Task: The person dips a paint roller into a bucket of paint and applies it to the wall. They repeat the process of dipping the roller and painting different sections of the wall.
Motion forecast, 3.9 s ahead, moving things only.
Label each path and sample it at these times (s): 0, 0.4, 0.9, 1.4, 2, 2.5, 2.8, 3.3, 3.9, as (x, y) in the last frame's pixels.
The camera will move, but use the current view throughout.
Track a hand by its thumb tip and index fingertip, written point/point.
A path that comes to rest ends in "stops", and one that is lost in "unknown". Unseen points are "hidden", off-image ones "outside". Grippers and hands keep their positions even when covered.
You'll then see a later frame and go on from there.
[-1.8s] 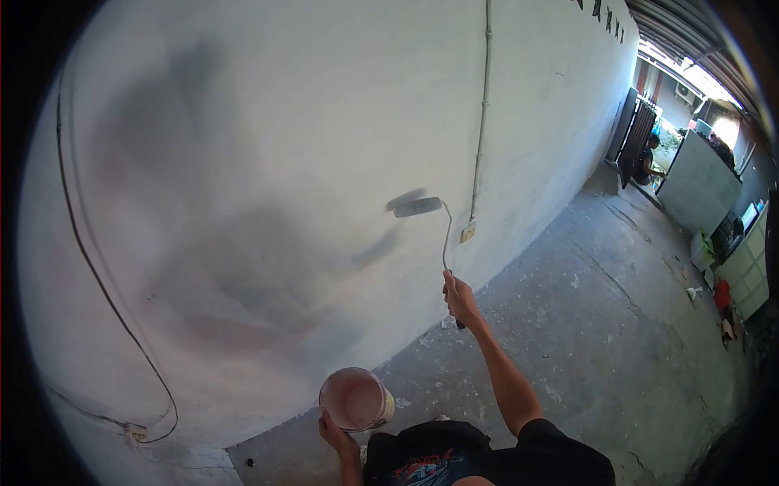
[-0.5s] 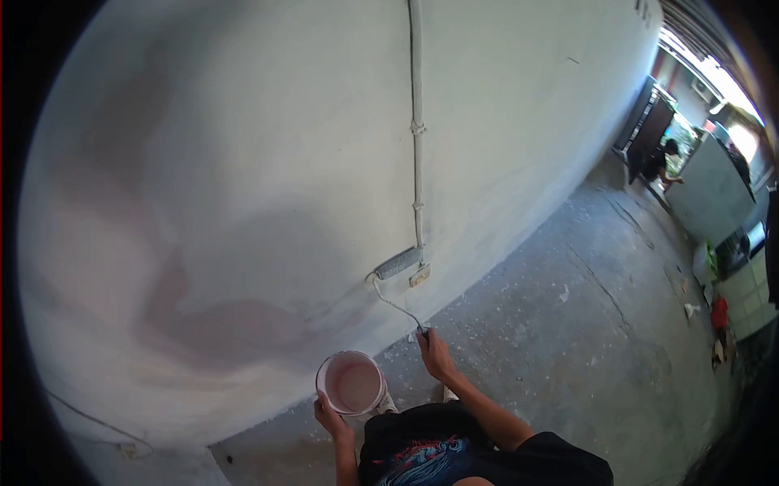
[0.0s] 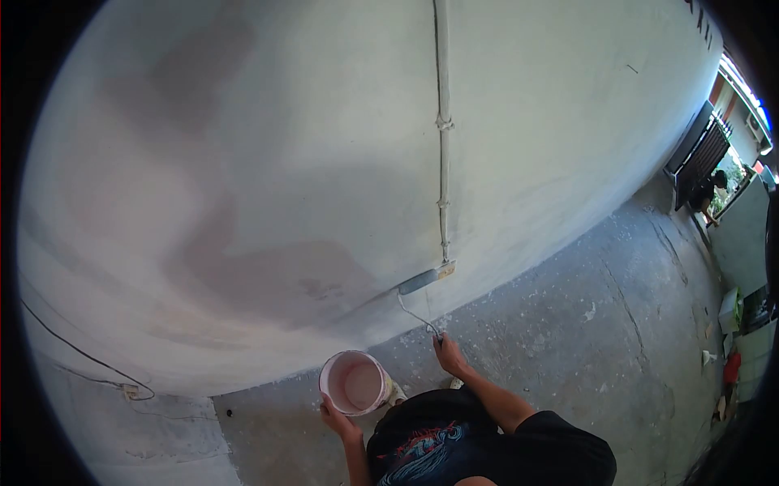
paint roller with black handle: (417, 282) (419, 257) (424, 281) (417, 288) (418, 291) (414, 306) (422, 295) (419, 307) (427, 293)
small pink paint bucket: (355, 383) (347, 373) (343, 374) (339, 376) (339, 373) (337, 377) (331, 384) (330, 384) (350, 368)
left hand: (321, 396)/(330, 394) (313, 383)/(326, 388) unknown
right hand: (433, 337)/(440, 340) (428, 315)/(435, 318) (442, 335)/(450, 338) (429, 339)/(436, 344) (430, 343)/(437, 348) (430, 341)/(438, 352) (434, 336)/(444, 347) (424, 325)/(435, 336) (442, 338)/(454, 348)

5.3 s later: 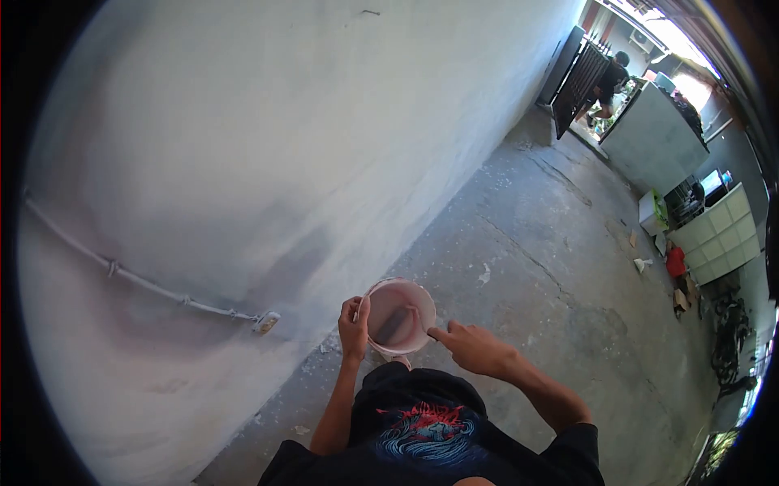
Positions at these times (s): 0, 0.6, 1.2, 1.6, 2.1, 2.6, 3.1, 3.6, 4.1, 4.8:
paint roller with black handle: (392, 324) (412, 280) (428, 279) (414, 301) (391, 313) (351, 307) (359, 202) (356, 30) (328, 14) outside
small pink paint bucket: (399, 316) (412, 291) (422, 287) (406, 299) (383, 312) (360, 306) (349, 298) (342, 310) (338, 314) (347, 300)
left hand: (366, 301)/(365, 303) (376, 286)/(379, 286) (387, 296)/(389, 294) (372, 310)/(376, 312) (349, 326)/(353, 326) (327, 322)/(331, 327) (317, 319)/(322, 322) (309, 330)/(319, 332) (306, 336)/(317, 339) (313, 315)/(323, 318)
right hand: (457, 350)/(439, 332) (436, 289)/(431, 269) (457, 291)/(447, 273) (433, 286)/(427, 269) (407, 296)/(404, 281) (453, 251)/(461, 245) (479, 237)/(478, 239) (530, 151)/(526, 144) (481, 159)/(499, 148) (466, 130)/(478, 111)

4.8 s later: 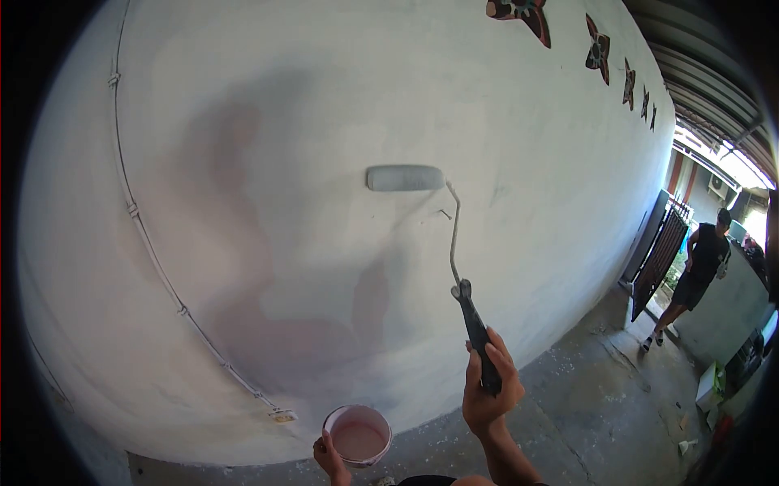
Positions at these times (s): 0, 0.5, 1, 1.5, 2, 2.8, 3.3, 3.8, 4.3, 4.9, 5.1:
paint roller with black handle: (405, 179) (413, 71) (407, 177) (398, 275) (392, 154) (369, 193) (371, 272) (338, 81) (347, 248) (316, 168) (298, 97)
small pink paint bucket: (358, 436) (356, 436) (359, 439) (373, 440) (361, 442) (354, 450) (361, 460) (341, 468) (340, 460) stops
left hand: (322, 433)/(330, 438) (323, 435)/(326, 439) (327, 437)/(329, 442) (351, 437)/(339, 442) (324, 441)/(330, 446) (319, 452)/(326, 456) (327, 464)/(333, 468) (306, 476)/(313, 479) (318, 459)/(319, 466) (306, 466)/(315, 470) (300, 468)/(310, 472)
right hand: (477, 355)/(490, 343) (475, 254)/(488, 210) (443, 346)/(459, 307) (434, 399)/(446, 369) (466, 306)/(465, 276) (399, 326)/(403, 343) (409, 372)/(414, 387) (384, 239)/(387, 271) (381, 353)/(390, 377) (365, 305)/(377, 339) (332, 248)/(345, 290)

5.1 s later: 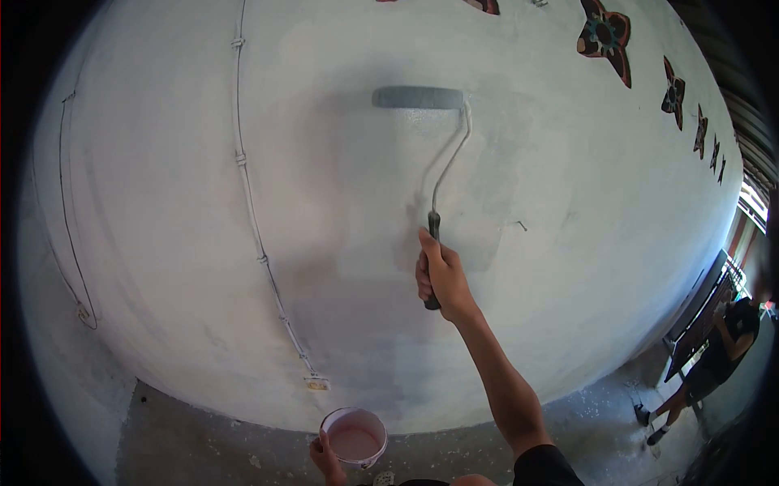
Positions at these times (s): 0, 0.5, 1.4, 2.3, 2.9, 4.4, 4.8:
paint roller with black handle: (419, 98) (405, 267) (377, 133) (364, 244) (347, 232) (313, 240) (336, 320)
small pink paint bucket: (354, 436) (338, 442) (333, 449) (337, 466) (311, 458) (257, 439) (260, 434)
left hand: (319, 432)/(326, 439) (303, 440)/(311, 448) (299, 450)/(307, 456) (301, 465)/(310, 471) (277, 460)/(286, 464) (227, 432)/(237, 439) (230, 427)/(239, 435)
right hand: (426, 230)/(428, 269) (412, 354)/(418, 378) (380, 261)/(386, 297) (384, 346)/(392, 368) (353, 333)/(361, 357) (316, 339)/(323, 349) (339, 392)/(345, 400)

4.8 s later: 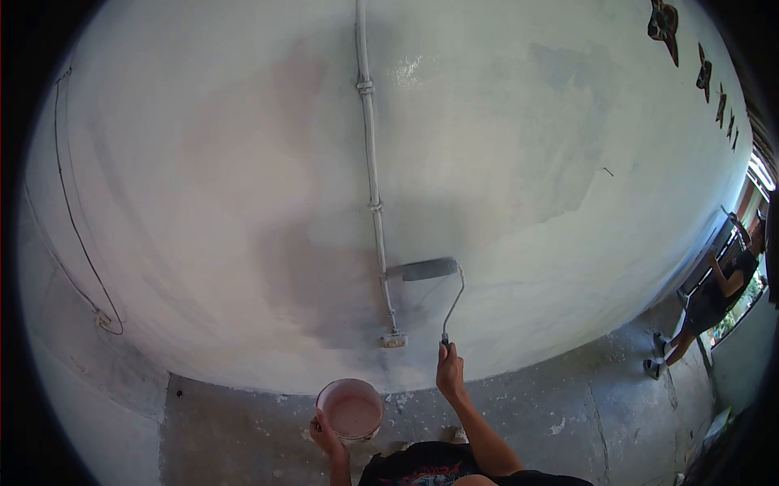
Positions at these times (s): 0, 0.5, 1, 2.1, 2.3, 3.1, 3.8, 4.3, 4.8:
paint roller with black handle: (428, 269) (425, 118) (426, 276) (454, 238) (449, 284) (469, 207) (455, 313) (425, 275) (427, 319)
right hand: (440, 345)/(445, 352) (441, 240)/(439, 253) (436, 345)/(437, 350) (462, 312)/(461, 321) (460, 347)/(461, 353) (475, 293)/(469, 307) (472, 377)/(473, 388) (437, 349)/(439, 356) (438, 380)/(442, 391)

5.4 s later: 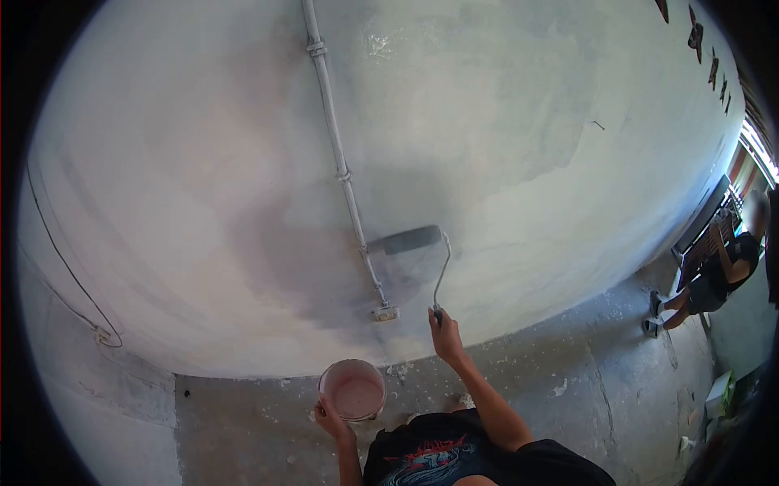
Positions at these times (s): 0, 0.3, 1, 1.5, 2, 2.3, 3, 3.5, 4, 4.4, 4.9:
paint roller with black handle: (411, 239) (434, 293) (469, 237) (471, 242) (467, 272) (472, 264) (473, 283) (517, 204) (503, 265) (520, 225) (512, 268)
small pink paint bucket: (353, 390) (352, 393) (358, 380) (358, 378) (362, 390) (361, 385) (371, 386) (395, 381) (432, 384) (446, 392) (438, 390)
left hand: (321, 397)/(328, 398) (316, 399)/(325, 401) (325, 383)/(333, 385) (324, 379)/(332, 381) (328, 391)/(336, 394) (328, 387)/(334, 389) (336, 387)/(342, 390) (364, 385)/(367, 387) (401, 393)/(404, 395) (417, 403)/(419, 404) (408, 398)/(410, 401)
right hand: (430, 312)/(434, 320) (458, 345)/(463, 354) (482, 306)/(478, 326) (485, 312)/(478, 334) (487, 329)/(484, 347) (488, 325)/(484, 348) (494, 333)/(492, 354) (535, 275)/(530, 296) (524, 318)/(521, 335) (540, 287)/(533, 298) (532, 319)/(530, 335)

